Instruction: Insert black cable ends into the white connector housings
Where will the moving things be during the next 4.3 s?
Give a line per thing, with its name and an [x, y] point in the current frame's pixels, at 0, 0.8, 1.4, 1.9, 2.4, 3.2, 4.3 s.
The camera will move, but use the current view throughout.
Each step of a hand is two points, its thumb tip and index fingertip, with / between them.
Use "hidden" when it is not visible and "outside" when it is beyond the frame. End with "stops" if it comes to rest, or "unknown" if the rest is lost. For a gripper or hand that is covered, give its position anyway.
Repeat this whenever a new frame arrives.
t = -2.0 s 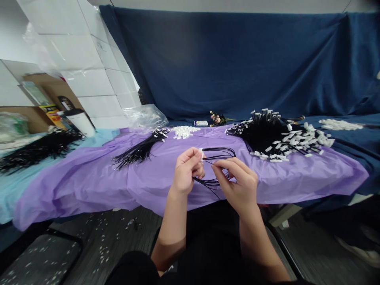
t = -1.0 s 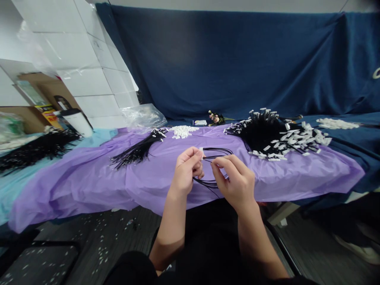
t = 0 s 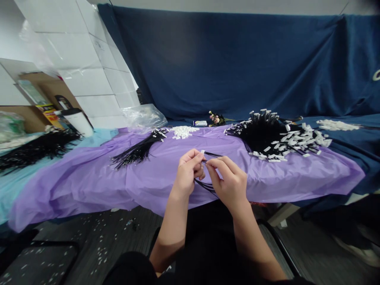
black cable bundle with white connectors: [215, 157] [182, 143] [186, 146] [218, 154] [220, 156] [222, 159] [200, 142]
left hand: [204, 153]/[202, 161] [152, 150]/[158, 156] [159, 147]/[163, 155] [198, 152]/[198, 158] [199, 154]/[202, 159] [202, 158]/[204, 162] [172, 144]/[172, 147]
right hand: [210, 166]/[207, 165] [192, 192]/[188, 194] [258, 148]/[246, 153] [214, 167]/[216, 171] [214, 170]/[215, 173] [214, 170]/[214, 174] [221, 148]/[223, 155]

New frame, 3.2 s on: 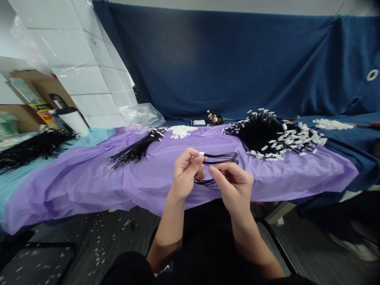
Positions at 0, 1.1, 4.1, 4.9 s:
black cable bundle with white connectors: [220, 158] [198, 141] hidden hidden
black cable bundle with white connectors: hidden hidden [154, 139] [169, 140]
left hand: [200, 157]/[202, 161] [170, 144]/[169, 147] [157, 111]/[161, 114] [170, 140]/[169, 139]
right hand: [211, 169]/[212, 173] [218, 147]/[221, 155] [178, 139]/[180, 135] [179, 130]/[178, 130]

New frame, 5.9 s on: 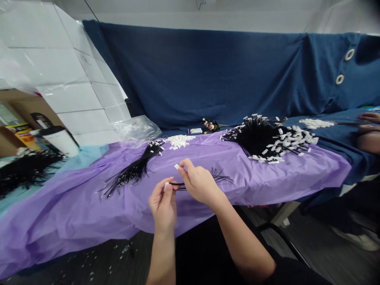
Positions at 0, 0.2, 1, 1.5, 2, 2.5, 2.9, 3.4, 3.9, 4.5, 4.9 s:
black cable bundle with white connectors: [183, 186] [179, 182] [204, 203] [205, 208] [200, 202] [201, 204] [198, 207] [192, 203] [198, 205] stops
small white connector housing: [177, 166] [190, 162] [203, 182] [200, 184] [197, 184] [195, 186] [190, 187] [191, 186] [181, 182] [188, 182] [185, 182]
left hand: [170, 185]/[170, 180] [147, 185]/[148, 182] [191, 187]/[199, 187] [190, 192]/[192, 190] [189, 185]/[192, 192] [191, 185]/[192, 192] [187, 185]/[189, 193] [188, 185]/[189, 193] [180, 181]/[180, 190] [186, 182]/[187, 190] [184, 182]/[188, 190]
right hand: [180, 170]/[181, 169] [192, 165]/[193, 165] [206, 183]/[206, 186] [200, 189]/[202, 185] [195, 187]/[198, 185] [194, 191]/[198, 188] [193, 202]/[196, 205] [193, 199]/[193, 205] [216, 190]/[213, 193] [224, 171]/[220, 172] [206, 193]/[205, 199]

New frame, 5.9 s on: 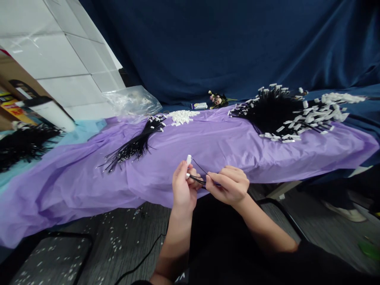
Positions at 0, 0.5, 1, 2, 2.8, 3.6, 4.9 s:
black cable bundle with white connectors: [202, 181] [203, 182] [206, 183] [209, 181] [206, 181] [220, 182] [206, 172]
small white connector housing: [189, 159] [189, 159] [191, 160] [188, 157] [193, 157] [203, 159] [166, 148]
left hand: [186, 160]/[191, 168] [186, 160]/[192, 168] [187, 162]/[192, 169] [188, 158]/[192, 165] [191, 157]/[195, 165] [202, 162]/[204, 170] [163, 151]/[173, 160]
right hand: [208, 176]/[208, 178] [209, 175]/[210, 180] [213, 170]/[214, 178] [206, 184]/[204, 185] [206, 173]/[207, 173] [229, 192]/[227, 196] [254, 190]/[256, 184]

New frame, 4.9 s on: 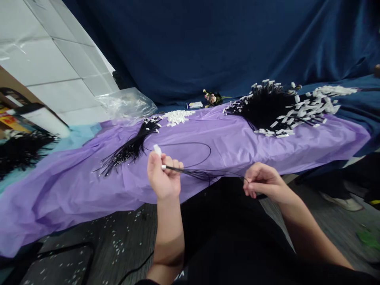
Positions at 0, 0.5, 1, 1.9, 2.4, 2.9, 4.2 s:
black cable bundle with white connectors: [199, 172] [205, 55] [205, 156] [210, 154] [210, 154] [210, 153] [195, 167]
small white connector housing: [157, 150] [123, 16] [181, 153] [189, 158] [192, 159] [187, 156] [168, 155]
left hand: [155, 153]/[165, 161] [122, 36]/[147, 46] [180, 154]/[183, 161] [187, 161]/[191, 169] [191, 164]/[193, 170] [185, 159]/[189, 167] [167, 157]/[172, 161]
right hand: [248, 187]/[249, 181] [344, 86]/[344, 81] [214, 155]/[212, 152] [202, 159]/[202, 163] [202, 157]/[202, 163] [202, 160]/[202, 158] [196, 168]/[195, 168]

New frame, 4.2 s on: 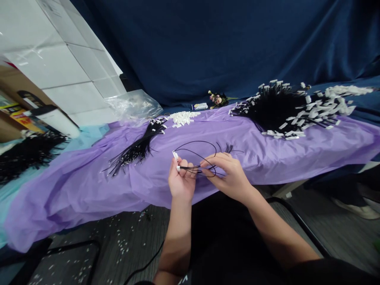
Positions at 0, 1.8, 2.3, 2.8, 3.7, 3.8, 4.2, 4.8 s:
black cable bundle with white connectors: [203, 169] [193, 206] [189, 203] [194, 195] [213, 172] [216, 173] [216, 179] [217, 180]
small white connector housing: [176, 156] [173, 166] hidden hidden [190, 157] [193, 157] [194, 161] [196, 161]
left hand: [174, 157]/[179, 162] [178, 164]/[187, 172] unknown
right hand: [205, 170]/[203, 169] [202, 200]/[202, 204] [196, 200]/[198, 203] [214, 169]/[208, 173] [228, 173]/[220, 170] [223, 167]/[219, 168] [221, 165]/[225, 172] [222, 163]/[226, 173]

